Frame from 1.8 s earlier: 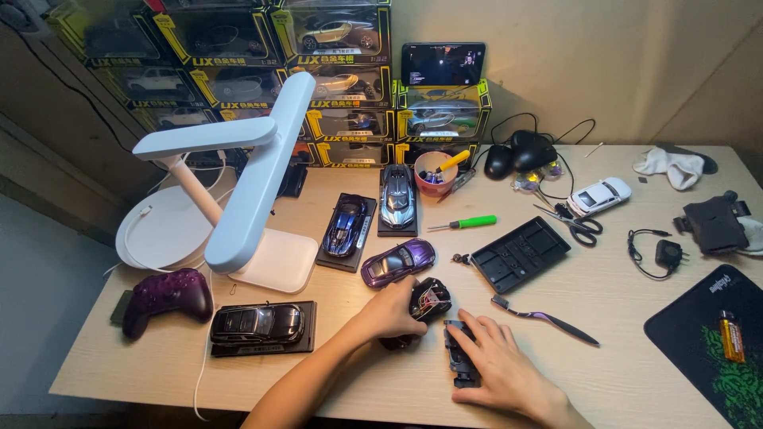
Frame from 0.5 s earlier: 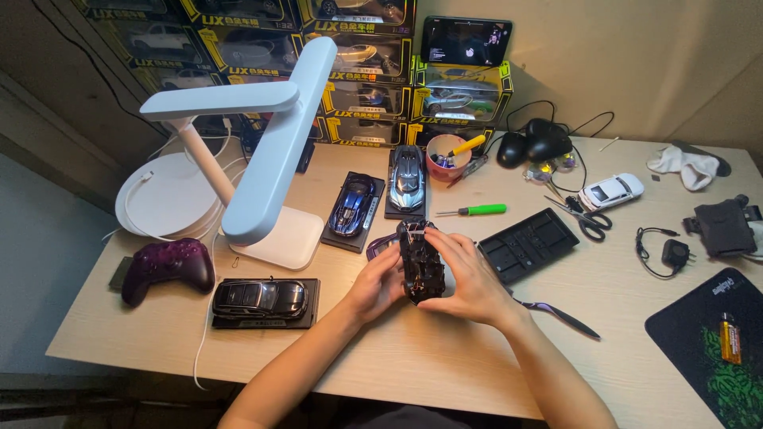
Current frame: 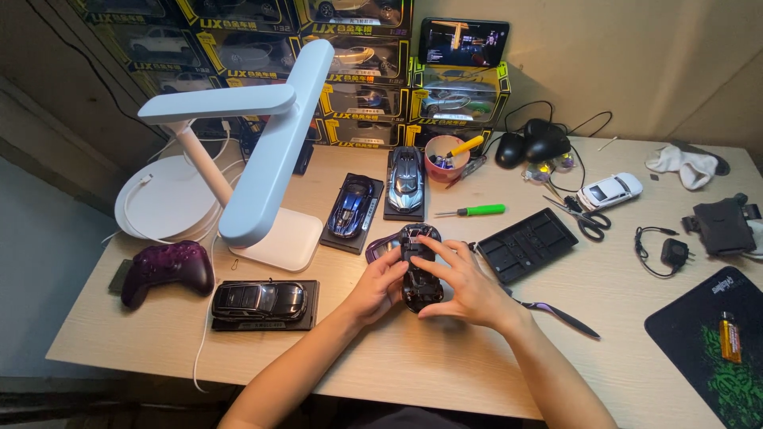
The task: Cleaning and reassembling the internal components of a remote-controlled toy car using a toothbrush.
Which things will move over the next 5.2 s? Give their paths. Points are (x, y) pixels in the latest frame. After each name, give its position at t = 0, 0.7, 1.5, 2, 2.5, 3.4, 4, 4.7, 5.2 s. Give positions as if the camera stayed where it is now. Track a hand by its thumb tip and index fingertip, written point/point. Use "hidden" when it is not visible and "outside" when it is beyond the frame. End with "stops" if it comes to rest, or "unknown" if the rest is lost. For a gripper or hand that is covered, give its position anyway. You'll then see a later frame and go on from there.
left hand: (407, 263)/(416, 243) (413, 268)/(416, 247) (412, 271)/(419, 262) (414, 272)/(419, 263) (415, 275)/(420, 255) (421, 283)/(426, 258) (414, 276)/(417, 256) (421, 292)/(421, 255) (421, 278)/(422, 254)
right hand: (418, 321)/(410, 258) (419, 319)/(417, 274) (428, 270)/(425, 269) (421, 272)/(419, 268) (425, 275)/(419, 266) (423, 282)/(418, 277) (416, 285)/(408, 265) (414, 291)/(411, 266) (415, 280)/(411, 263)

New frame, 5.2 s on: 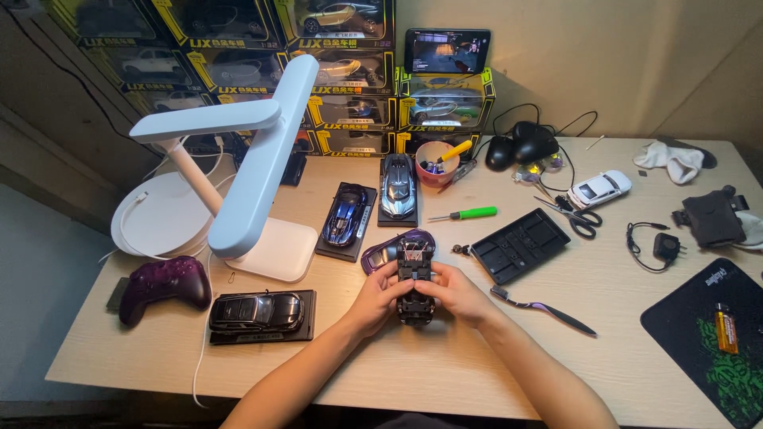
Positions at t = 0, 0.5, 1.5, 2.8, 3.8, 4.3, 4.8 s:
black toy car body: (415, 281) (415, 282) (415, 284) (414, 294) (413, 297) stops
black toy car chassis piece: (415, 284) (415, 285) (415, 288) (414, 296) (413, 299) stops
left hand: (415, 282)/(415, 259) (409, 278)/(414, 261) (408, 278)/(414, 265) (405, 272)/(412, 280) (409, 275)/(413, 282) (408, 276)/(407, 287) (409, 280)/(410, 288)
right hand: (408, 285)/(404, 269) (411, 274)/(413, 276) (416, 276)/(409, 277) (422, 275)/(419, 284) (420, 275)/(418, 284) (423, 280)/(421, 288) (426, 283)/(425, 288)

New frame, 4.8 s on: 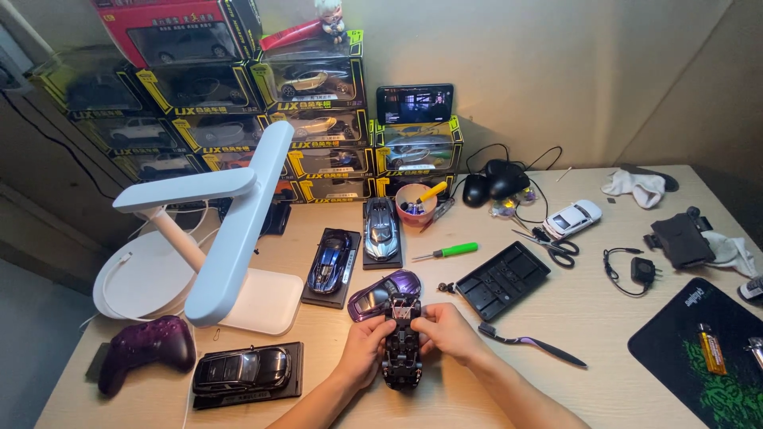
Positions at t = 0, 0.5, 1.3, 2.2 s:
left hand: (395, 322)/(396, 331) (395, 321)/(395, 331) (398, 324)/(403, 323) (397, 323)/(409, 318)
right hand: (412, 325)/(411, 330) (408, 320)/(407, 328) (408, 317)/(408, 330) (422, 300)/(421, 308)

